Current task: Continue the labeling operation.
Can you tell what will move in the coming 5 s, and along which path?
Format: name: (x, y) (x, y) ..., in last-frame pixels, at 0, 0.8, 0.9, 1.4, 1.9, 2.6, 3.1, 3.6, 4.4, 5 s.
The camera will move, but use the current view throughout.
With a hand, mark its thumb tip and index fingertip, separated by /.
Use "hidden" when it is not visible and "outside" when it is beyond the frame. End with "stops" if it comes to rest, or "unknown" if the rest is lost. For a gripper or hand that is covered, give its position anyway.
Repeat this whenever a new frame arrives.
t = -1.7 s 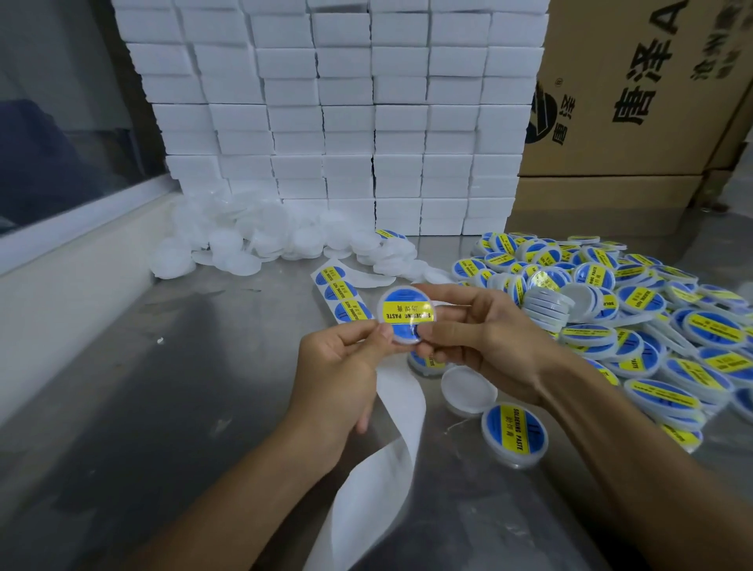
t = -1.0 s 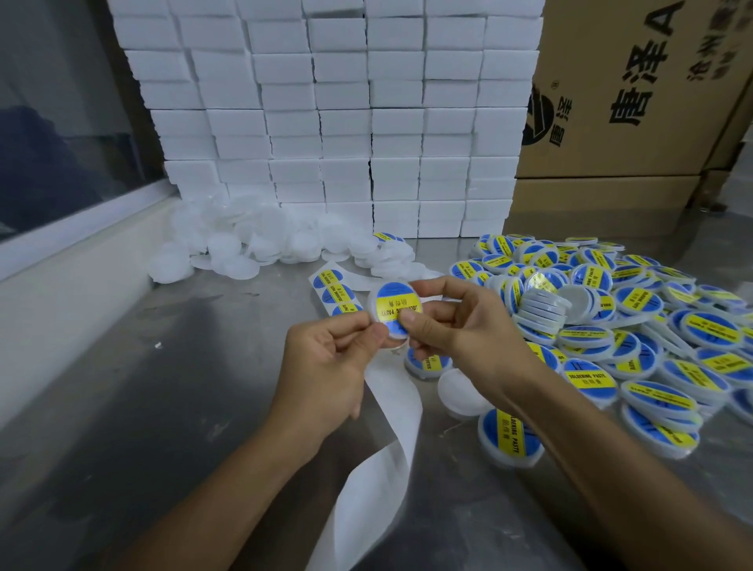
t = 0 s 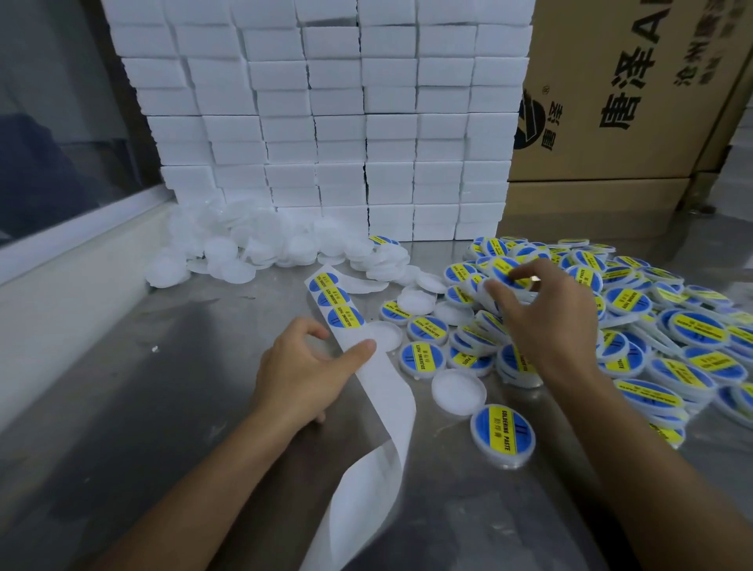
round lid with blue-yellow label: (513, 280) (534, 296) stops
white label backing strip: (386, 389) (378, 401) (378, 403) (380, 405) (359, 361) (437, 444) stops
blue-yellow round label: (345, 318) (359, 313) (364, 310) (374, 313) (434, 275) (401, 275) (403, 276) (409, 280) (409, 277) (374, 301)
round white plastic lid: hidden hidden hidden hidden hidden hidden hidden hidden (336, 296) (362, 310)
blue-yellow round label: (333, 298) (339, 301) (347, 296) (357, 298) (347, 291) (330, 278) (330, 278) (330, 278) hidden hidden
blue-yellow round label: (324, 281) (321, 298) (328, 289) (340, 289) (329, 283) (316, 275) (316, 275) (316, 275) hidden hidden
left hand: (374, 337)/(332, 339) (363, 378)/(375, 353) (358, 382)/(372, 355) (360, 387)/(392, 346) (322, 291)/(314, 303) (261, 280)/(241, 262) (281, 269)/(266, 277) (265, 260)/(278, 254) (324, 314)/(331, 304) (345, 320)/(350, 308)
right hand: (490, 278)/(513, 276) (376, 332)/(378, 328) (381, 330)/(379, 329) (387, 328)/(389, 333) (455, 280)/(453, 276) (417, 293)/(419, 291) (419, 292)/(422, 292) (421, 294)/(426, 290) (427, 282)/(423, 281) (395, 299)/(392, 298)

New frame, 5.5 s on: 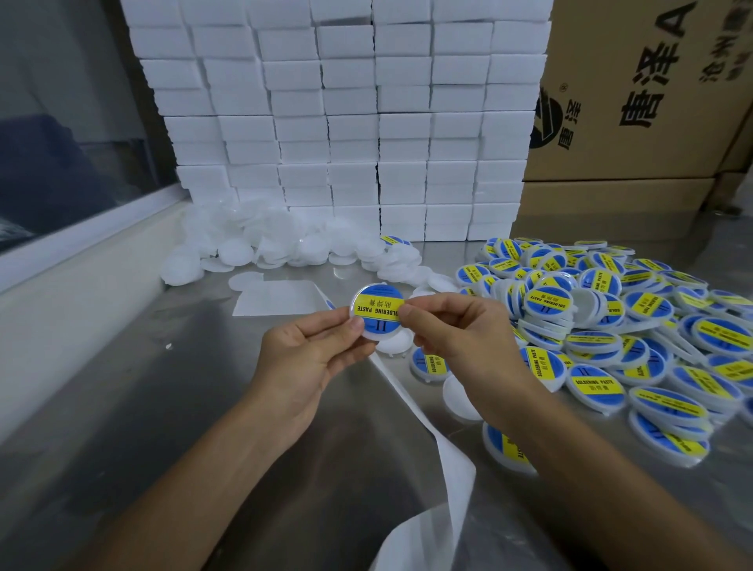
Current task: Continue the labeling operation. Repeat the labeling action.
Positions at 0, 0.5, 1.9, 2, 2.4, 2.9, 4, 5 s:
white label backing strip: (447, 447) (447, 447) (447, 447) (447, 447) (447, 447) (447, 447) (360, 403) (370, 408)
blue-yellow round label: (379, 310) (378, 314) (410, 334) (404, 335) (386, 326) (397, 333) (542, 296) (542, 296)
round white plastic lid: (378, 312) (378, 315) (410, 335) (404, 335) (386, 327) (397, 334) (542, 298) (542, 298)
blue-yellow round label: hidden hidden hidden hidden hidden hidden (384, 304) (406, 276)
left hand: (357, 324)/(360, 310) (359, 323)/(362, 314) (390, 335)/(405, 310) (383, 337)/(397, 305) (360, 318)/(380, 306) (371, 321)/(386, 318) (379, 345)/(385, 324) (270, 292)/(262, 272)
right hand: (401, 310)/(401, 307) (399, 315)/(397, 314) (396, 309)/(423, 332) (410, 299)/(430, 335) (394, 320)/(393, 301) (370, 359)/(379, 299) (382, 334)/(382, 323) (430, 291)/(429, 282)

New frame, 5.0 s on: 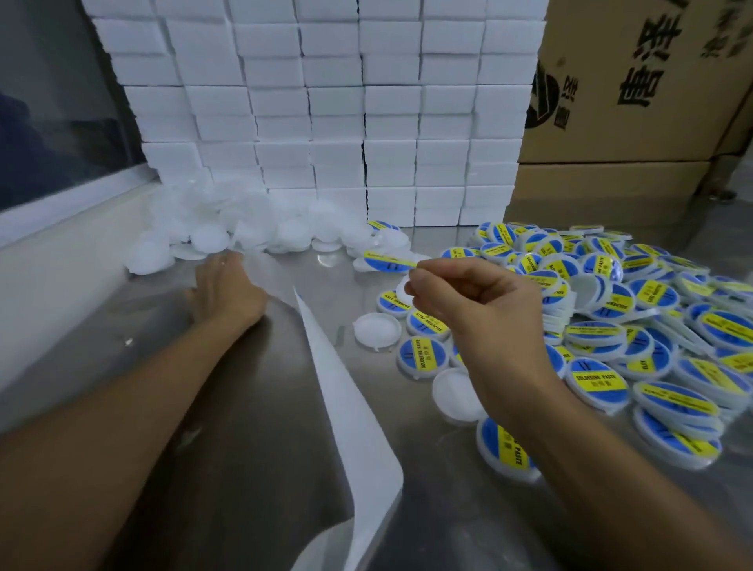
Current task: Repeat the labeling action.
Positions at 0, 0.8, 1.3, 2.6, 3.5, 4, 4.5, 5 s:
white label backing strip: (351, 412) (367, 438) (378, 433) (421, 444) stops
blue-yellow round label: (389, 261) (308, 351) (375, 294) (381, 298) (366, 319) (369, 324) (375, 321) (382, 327)
round white plastic lid: hidden hidden (279, 294) (345, 310) (363, 320) (368, 324) (375, 322) (382, 327)
left hand: (245, 281)/(236, 259) (228, 287)/(218, 295) (247, 281)/(266, 283) (334, 325)/(346, 313) (351, 333)/(362, 326) (356, 340)/(363, 329) (359, 337)/(374, 305) (365, 343)/(380, 310)
right hand: (418, 279)/(417, 269) (325, 347)/(333, 352) (364, 315)/(375, 301) (400, 291)/(398, 292) (390, 312)/(388, 311) (389, 318)/(387, 314) (382, 315)/(390, 295) (372, 306)/(399, 312)

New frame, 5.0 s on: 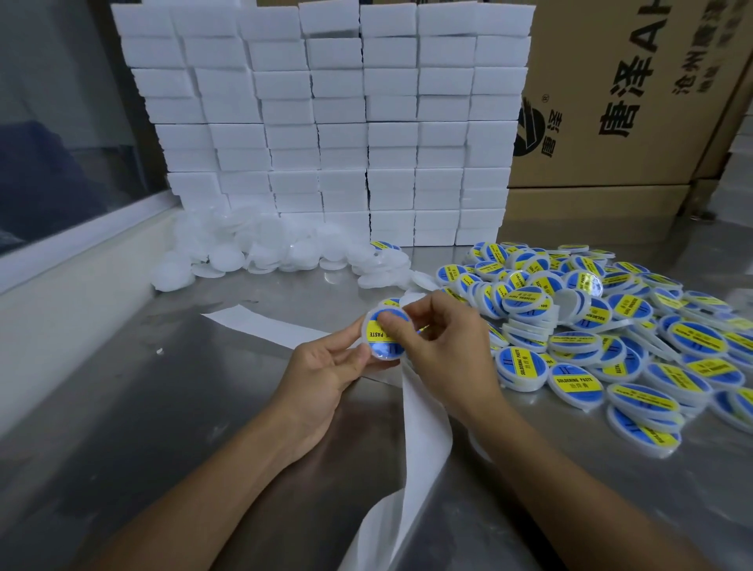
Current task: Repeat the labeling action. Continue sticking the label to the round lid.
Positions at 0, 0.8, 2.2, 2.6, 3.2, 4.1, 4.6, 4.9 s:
white label backing strip: (426, 426) (426, 426) (383, 440) (354, 414) (360, 404) (376, 407) (381, 420) (375, 419)
blue-yellow round label: (386, 333) (392, 346) (528, 292) stops
round white plastic lid: (386, 333) (392, 347) (528, 295) stops
blue-yellow round label: hidden hidden hidden hidden (396, 262) (357, 307) (353, 326) (413, 302)
left hand: (372, 349)/(384, 321) (365, 350)/(381, 329) (394, 385)/(386, 359) (365, 365)/(360, 345) (370, 374)/(366, 314) (351, 334)/(360, 329) (355, 345)/(370, 349) (354, 347)/(364, 344)
right hand: (377, 316)/(400, 322) (389, 310)/(406, 323) (510, 294)/(524, 291) (466, 291)/(471, 279) (393, 314)/(391, 283) (372, 339)/(366, 318) (372, 340)/(378, 343) (406, 309)/(406, 317)

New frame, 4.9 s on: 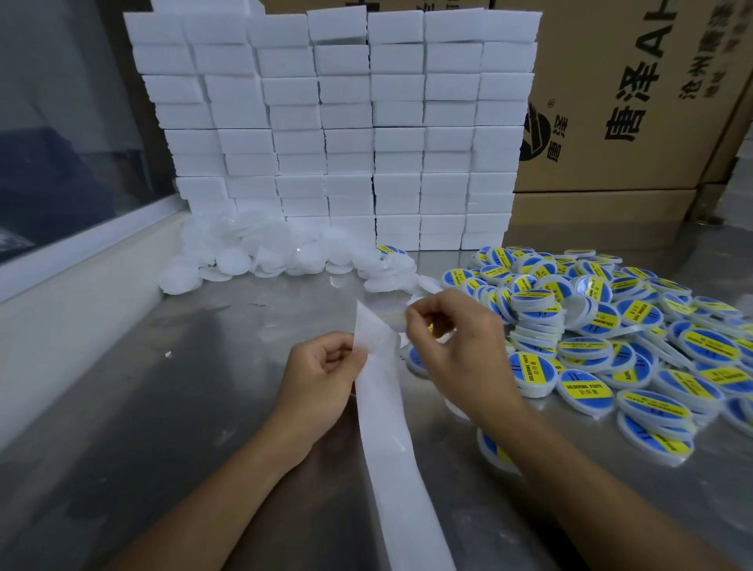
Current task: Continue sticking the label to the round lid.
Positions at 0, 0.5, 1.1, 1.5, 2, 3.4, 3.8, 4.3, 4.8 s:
white label backing strip: (382, 424) (417, 428) stops
blue-yellow round label: (421, 306) (428, 288) (437, 288) (434, 296) (429, 293) (398, 309) (387, 320) stops
round white plastic lid: hidden hidden hidden hidden (361, 295) (371, 318) (382, 322) (384, 325) (388, 325)
left hand: (362, 351)/(372, 348) (338, 287)/(329, 312) (388, 291)/(379, 281) (367, 267)/(370, 276) (348, 279)/(361, 267) (360, 329)/(357, 319) (368, 332)/(367, 320) (371, 333)/(369, 320) (379, 337)/(371, 326)
right hand: (414, 313)/(415, 321) (452, 291)/(448, 287) (458, 292)/(454, 284) (451, 296)/(449, 290) (446, 295)/(448, 285) (417, 304)/(415, 303) (409, 313)/(407, 311) (408, 317)/(406, 314) (405, 321)/(403, 321)

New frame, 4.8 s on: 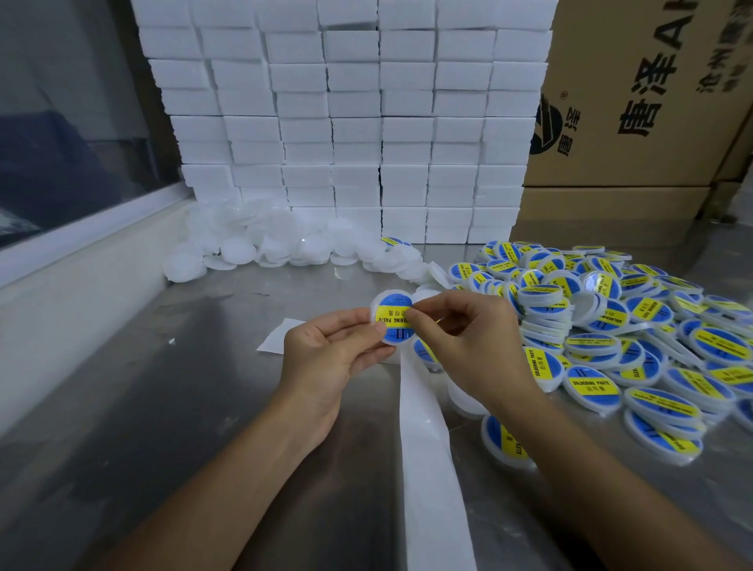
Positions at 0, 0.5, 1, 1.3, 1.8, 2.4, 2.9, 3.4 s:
blue-yellow round label: (394, 317) (385, 323) (406, 312) (410, 301) (393, 307) (408, 318) (409, 314) (402, 315)
round white plastic lid: (393, 317) (385, 324) (406, 313) (407, 305) (393, 308) (408, 320) (409, 315) (402, 316)
left hand: (384, 328)/(376, 317) (390, 326)/(390, 296) (387, 312)/(408, 294) (393, 309)/(418, 295) (377, 308)/(392, 301) (386, 309)/(395, 295) (393, 328)/(392, 291) (379, 316)/(383, 292)
right hand: (411, 312)/(409, 312) (392, 312)/(392, 299) (413, 299)/(415, 282) (397, 298)/(405, 295) (400, 318)/(399, 289) (415, 287)/(418, 298) (414, 296)/(420, 297) (389, 343)/(397, 292)

